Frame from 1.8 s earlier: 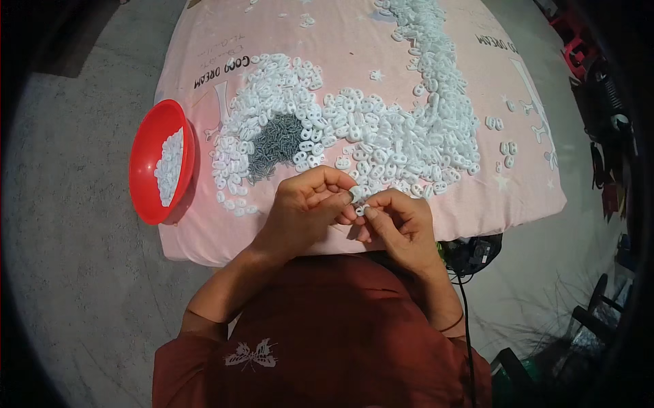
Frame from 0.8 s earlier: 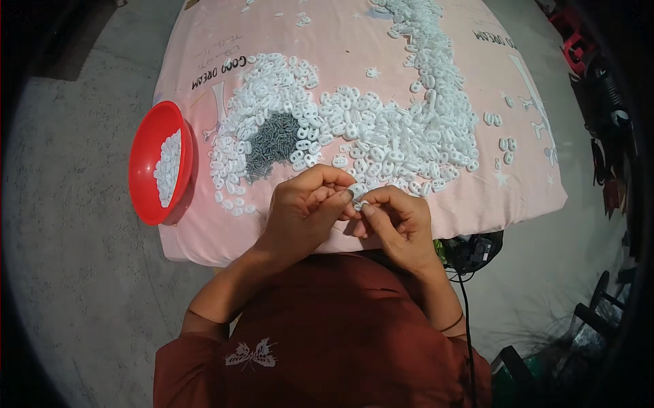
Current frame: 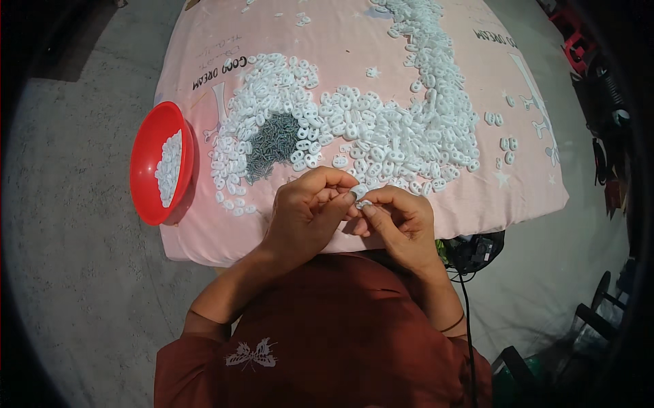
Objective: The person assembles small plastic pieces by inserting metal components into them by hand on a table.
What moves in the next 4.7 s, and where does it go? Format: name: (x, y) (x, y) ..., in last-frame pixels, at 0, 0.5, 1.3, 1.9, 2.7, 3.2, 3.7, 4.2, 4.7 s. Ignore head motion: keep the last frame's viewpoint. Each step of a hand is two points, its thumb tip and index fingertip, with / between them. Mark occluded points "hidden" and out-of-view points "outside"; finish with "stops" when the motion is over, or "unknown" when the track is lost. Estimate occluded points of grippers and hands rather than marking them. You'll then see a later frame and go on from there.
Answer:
white oval plastic shell: (364, 204) (363, 204) (360, 207) (364, 203) (367, 206) (368, 207) (382, 200) (405, 186) (411, 182)
small white plastic insert: (360, 191) (361, 190) (361, 193) (363, 194) (367, 191) (359, 188) (337, 200) hidden hidden
left hand: (346, 197)/(351, 185) (347, 197)/(353, 184) (348, 197)/(352, 188) (351, 202)/(360, 189) (355, 198)/(361, 188) (347, 192)/(356, 180) (329, 199)/(337, 192) (345, 183)/(348, 179) (359, 181)/(364, 177)
right hand: (367, 208)/(359, 205) (366, 209)/(360, 204) (363, 211)/(358, 208) (365, 210)/(359, 210) (369, 209)/(364, 212) (372, 207)/(365, 209) (386, 200)/(377, 198) (409, 188)/(398, 184) (418, 184)/(409, 180)

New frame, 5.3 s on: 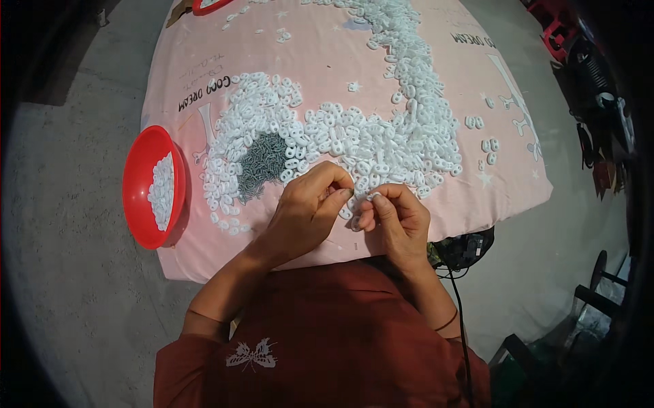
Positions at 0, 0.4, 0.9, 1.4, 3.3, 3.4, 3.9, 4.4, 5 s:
white oval plastic shell: (373, 196) (369, 197) (370, 197) (370, 198) (368, 200) (368, 200) (366, 203) stops
small metal spring: (353, 191) (362, 196) (364, 196) (364, 197) (362, 200) (362, 200) (360, 204) stops
left hand: (344, 193)/(343, 190) (352, 195)/(353, 193) (353, 193)/(353, 191) (354, 193)/(352, 190) (350, 199)/(352, 198) (350, 199)/(351, 198) (350, 202)/(351, 199) (351, 204)/(351, 200) (349, 206)/(346, 204)
right hand: (379, 198)/(369, 196) (374, 199)/(363, 199) (375, 199)/(364, 200) (374, 199)/(363, 200) (373, 201)/(363, 203) (373, 201)/(363, 204) (370, 204)/(361, 207) (368, 205)/(360, 208) (366, 207)/(358, 212)

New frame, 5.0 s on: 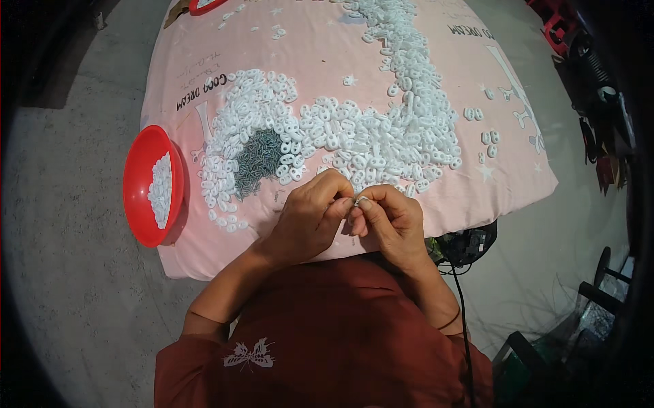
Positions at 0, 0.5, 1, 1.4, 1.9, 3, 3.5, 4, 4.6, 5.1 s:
small white plastic insert: hidden hidden hidden hidden hidden (321, 210) (336, 195) (343, 198) stops
left hand: (347, 201)/(344, 199) (345, 206)/(346, 203) (339, 205)/(347, 199) (350, 209)/(350, 201) (347, 207)/(349, 204) (317, 210)/(318, 204) (328, 199)/(331, 190) (333, 203)/(338, 193) stops

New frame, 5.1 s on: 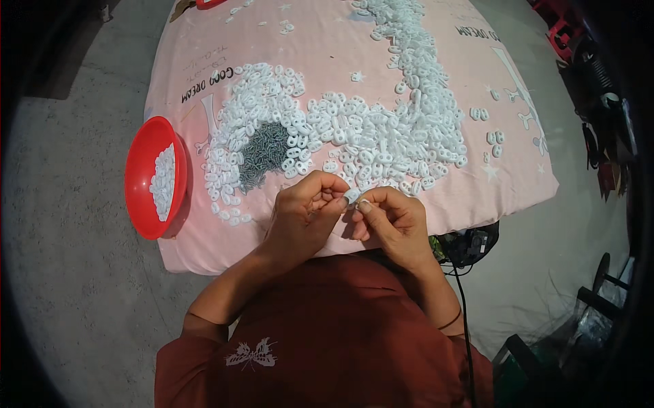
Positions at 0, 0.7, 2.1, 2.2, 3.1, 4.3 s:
white oval plastic shell: (360, 203) (359, 202) (362, 203) (361, 204) (372, 206) (379, 209)
small white plastic insert: (352, 195) (355, 197) (361, 200) (360, 201) (371, 204) (378, 206)
left hand: (342, 201)/(345, 192) (343, 203)/(343, 196) (348, 207)/(354, 204) (348, 206)/(353, 207) (360, 210)/(367, 203) (370, 222)/(382, 197)
right hand: (363, 205)/(357, 209) (364, 203)/(355, 207) (368, 207)/(358, 193) (366, 210)/(357, 195) (375, 210)/(365, 193) (382, 217)/(383, 196)

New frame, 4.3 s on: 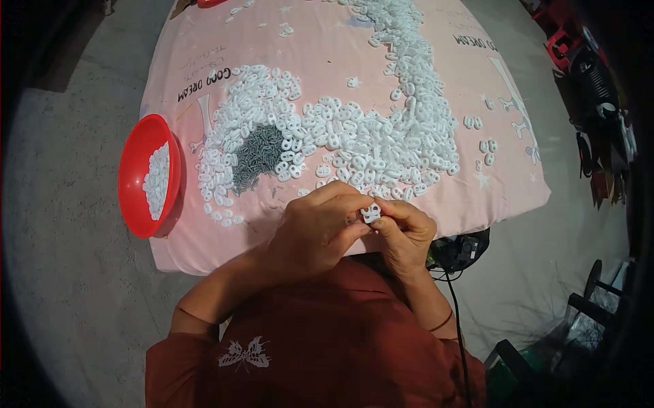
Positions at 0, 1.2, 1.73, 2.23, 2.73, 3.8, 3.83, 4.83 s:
left hand: (362, 227)/(375, 202) (364, 221)/(374, 195) (360, 223)/(366, 205) (357, 227)/(366, 210) (355, 221)/(358, 207) (265, 176)/(269, 172) (269, 174)/(272, 169) (296, 176)/(299, 167)
right hand: (374, 221)/(375, 201) (372, 217)/(378, 203) (369, 221)/(374, 210) (367, 224)/(374, 214) (372, 218)/(371, 205) (357, 213)/(350, 204) (353, 217)/(346, 211) (348, 212)/(343, 208)

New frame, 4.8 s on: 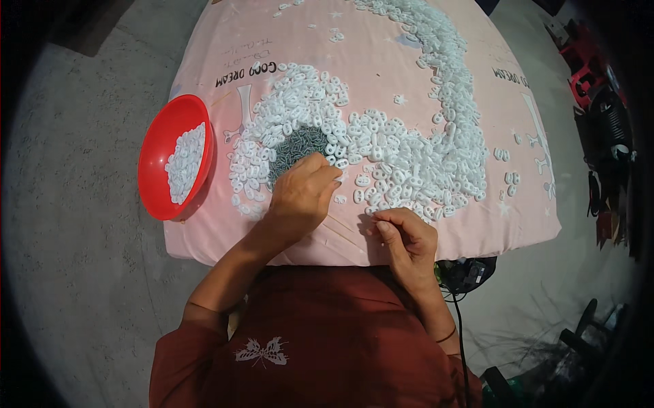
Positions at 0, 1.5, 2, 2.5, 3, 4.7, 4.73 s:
white oval plastic shell: (371, 211) (383, 207) (384, 209) (386, 208) (389, 209) (376, 215) (376, 215)
white oval plastic shell: (339, 176) (368, 208) (357, 205) (359, 209) (359, 209) hidden hidden
small metal spring: hidden hidden hidden hidden (307, 174) (373, 207) (373, 208)
left hand: (333, 182)/(337, 173) (358, 208)/(366, 207) (347, 207)/(351, 203) (325, 190)/(324, 189) (298, 179)/(302, 175) (369, 208)/(372, 205) (369, 209)/(373, 205)
right hand: (381, 224)/(376, 219) (391, 213)/(383, 200) (389, 216)/(385, 204) (392, 216)/(389, 204) (394, 216)/(390, 203) (384, 222)/(384, 215) (384, 222)/(383, 216)

